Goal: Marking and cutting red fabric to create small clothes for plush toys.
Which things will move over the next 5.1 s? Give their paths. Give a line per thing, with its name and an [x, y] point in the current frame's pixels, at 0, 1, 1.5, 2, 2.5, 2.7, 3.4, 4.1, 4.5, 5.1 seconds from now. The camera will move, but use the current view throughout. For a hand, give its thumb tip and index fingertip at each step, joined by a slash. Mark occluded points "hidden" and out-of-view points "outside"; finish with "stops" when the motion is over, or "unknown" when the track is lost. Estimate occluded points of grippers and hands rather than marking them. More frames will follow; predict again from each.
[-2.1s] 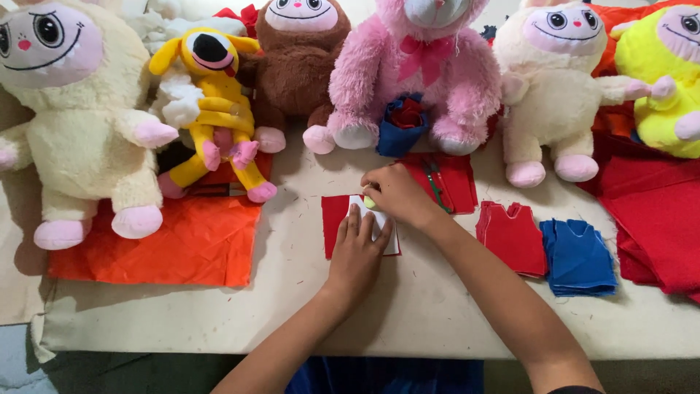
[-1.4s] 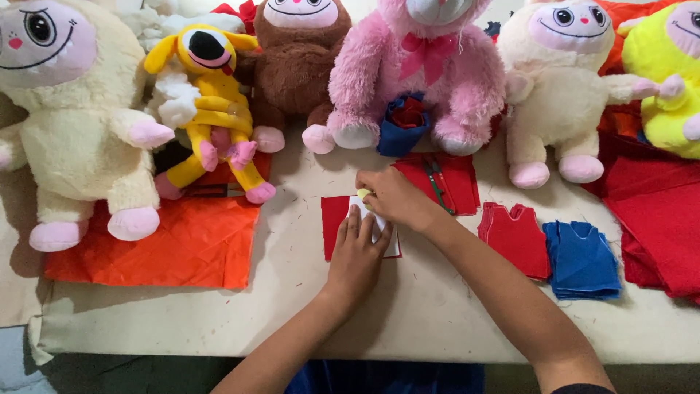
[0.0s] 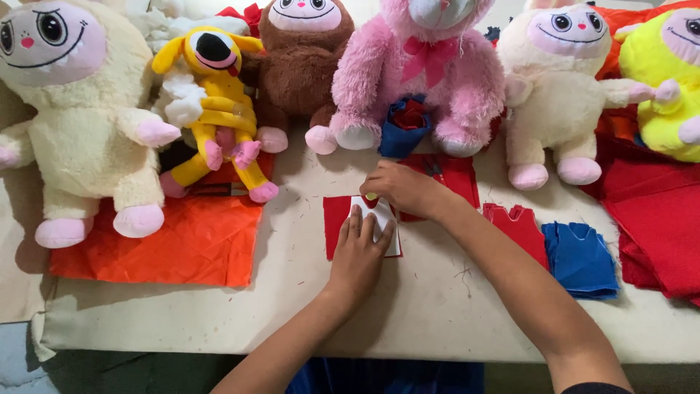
yellow tailor's chalk: [371, 196] [368, 201] [376, 189] [386, 176] [386, 189] [383, 196] [344, 251] [345, 247] [344, 227] [348, 210]
white paper vest template: [376, 227] [376, 227] [375, 227] [375, 225] [366, 219] [362, 222] [358, 251] [354, 251] [353, 240] [352, 235]
left hand: [376, 253]/[389, 226] [376, 251]/[390, 225] [374, 254]/[390, 226] [374, 254]/[390, 226] [382, 248]/[390, 225] [387, 245]/[386, 225] [378, 248]/[382, 252] [385, 250]/[389, 247] [382, 254]/[382, 238] [380, 254]/[380, 233]
right hand: [373, 193]/[368, 198] [368, 198]/[362, 201] [371, 192]/[367, 199] [387, 181]/[383, 169] [387, 191]/[385, 183] [383, 198]/[379, 189] [347, 248]/[343, 255] [348, 241]/[344, 247] [349, 216]/[348, 227] [351, 199]/[349, 206]

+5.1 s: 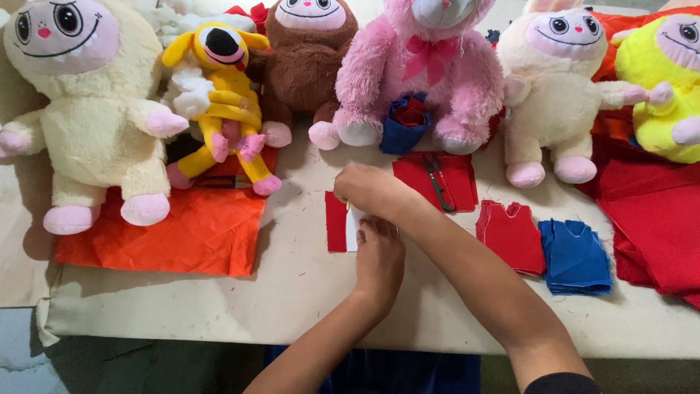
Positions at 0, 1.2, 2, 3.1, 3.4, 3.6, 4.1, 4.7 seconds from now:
yellow tailor's chalk: [349, 205] [341, 239] [329, 231] [346, 162] [352, 163] [367, 173] [384, 185] [317, 166]
white paper vest template: [353, 228] [350, 242] [349, 238] [389, 205] [386, 213] [387, 216] [402, 187] [333, 180]
left hand: [380, 247]/[380, 226] [378, 245]/[382, 236] [382, 244]/[385, 230] [340, 166]/[344, 157] [355, 171]/[346, 155] [369, 179]/[364, 165] [386, 188]/[374, 181] [319, 168]/[309, 150]
right hand: [353, 193]/[350, 200] [344, 232]/[337, 240] [334, 225]/[324, 225] [374, 206]/[381, 192] [369, 236]/[380, 205] [369, 240]/[383, 204] [400, 179]/[414, 170] [403, 177]/[404, 176]

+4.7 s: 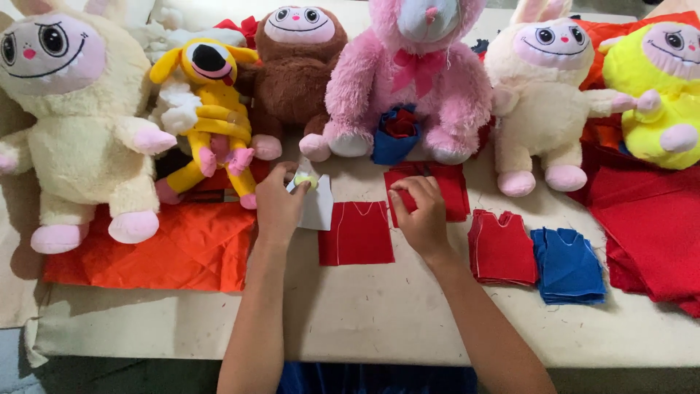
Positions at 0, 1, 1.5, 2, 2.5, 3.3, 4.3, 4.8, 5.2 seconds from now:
yellow tailor's chalk: [305, 181] [299, 165] [296, 156] stops
white paper vest template: [314, 202] [291, 166] stops
small red fabric piece: [357, 233] [357, 233] [376, 243] [397, 194] [434, 116] [414, 126] [399, 143] [396, 151] [393, 148]
dark thread snips: [424, 171] [431, 177] [419, 182] [482, 126] [527, 77] [510, 88] [456, 101] [454, 96] [445, 98]
left hand: [308, 182]/[297, 164] [349, 190]/[337, 167] [373, 224]/[369, 216] [389, 187]/[385, 148] [364, 134]/[347, 67] [379, 154]/[362, 73] [390, 161]/[400, 126] [394, 174]/[404, 129] [392, 168]/[400, 121]
right hand: [391, 191]/[392, 190] [424, 194]/[425, 184] [429, 185]/[419, 175] [393, 157]/[393, 158] [453, 111]/[444, 118] [416, 148]/[416, 137] [442, 135]/[412, 158] [430, 135]/[421, 174] [428, 132]/[423, 173]

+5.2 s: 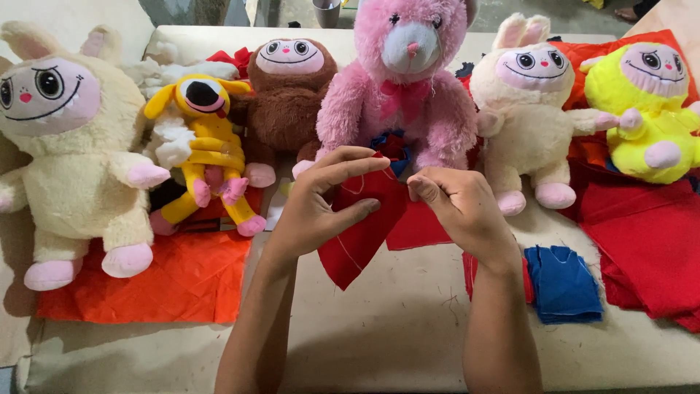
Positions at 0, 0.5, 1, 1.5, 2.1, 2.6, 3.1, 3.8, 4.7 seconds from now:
dark thread snips: [405, 183] [404, 184] [401, 183] [397, 177] [391, 170] [389, 171] stops
left hand: [380, 202]/[385, 158] [379, 203]/[387, 161] [375, 201]/[380, 155] [376, 200]/[379, 153] [372, 196]/[371, 146] [376, 202]/[378, 151] [376, 202]/[377, 151] [379, 203]/[381, 145] [385, 212]/[384, 144]
right hand: [413, 167]/[412, 204] [412, 168]/[409, 204] [416, 166]/[408, 199] [410, 169]/[399, 197] [404, 164]/[391, 190] [404, 165]/[386, 191] [401, 164]/[386, 193] stops

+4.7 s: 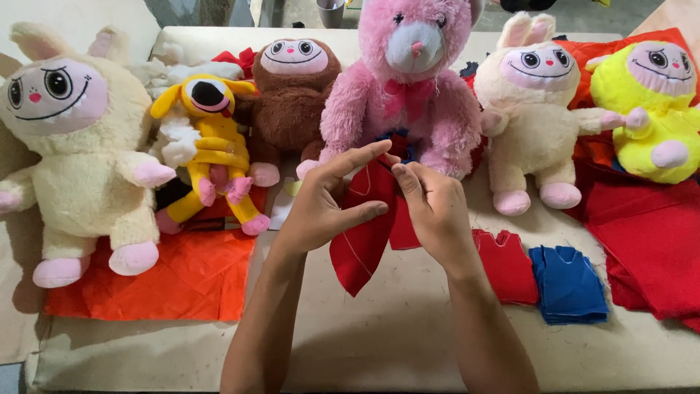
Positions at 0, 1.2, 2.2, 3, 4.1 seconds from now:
small red fabric piece: [363, 228] [364, 229] [360, 224] [333, 210] [390, 231]
dark thread snips: [389, 167] [391, 167] [424, 180] [410, 144] [431, 186]
left hand: [389, 210]/[388, 143] [393, 214]/[388, 138] [382, 197]/[378, 144] [341, 174]/[351, 142] [392, 204]/[397, 193]
right hand: [403, 165]/[393, 196] [405, 165]/[397, 201] [393, 181]/[393, 176] [401, 139]/[401, 134] [406, 196]/[404, 198]

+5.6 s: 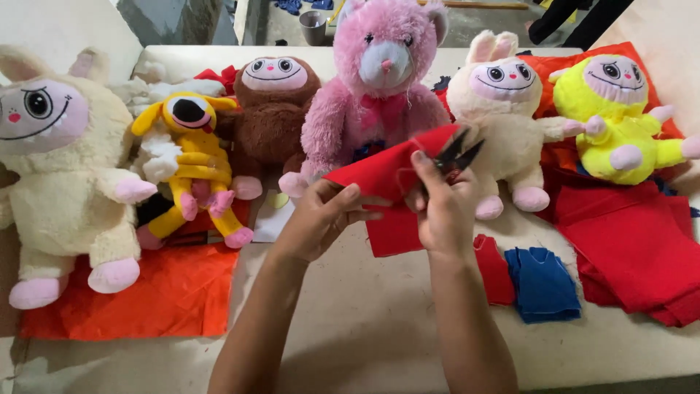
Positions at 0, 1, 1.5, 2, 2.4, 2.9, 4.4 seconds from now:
small red fabric piece: [392, 170] [341, 167] [322, 159] [325, 159] [322, 157] [325, 158] [334, 158]
dark thread snips: [454, 159] [408, 169] [361, 185] [361, 187] [358, 183] stops
left hand: [359, 189]/[373, 175] [336, 177]/[331, 142] [341, 178]/[317, 133] [347, 185]/[315, 130] [345, 182]/[307, 128] [350, 185]/[310, 130] [356, 191]/[311, 130]
right hand: [417, 150]/[427, 172] [422, 148]/[386, 173] [369, 176]/[354, 212] [368, 178]/[356, 211] [366, 180]/[356, 212] [365, 177]/[355, 210] [368, 178]/[357, 216]

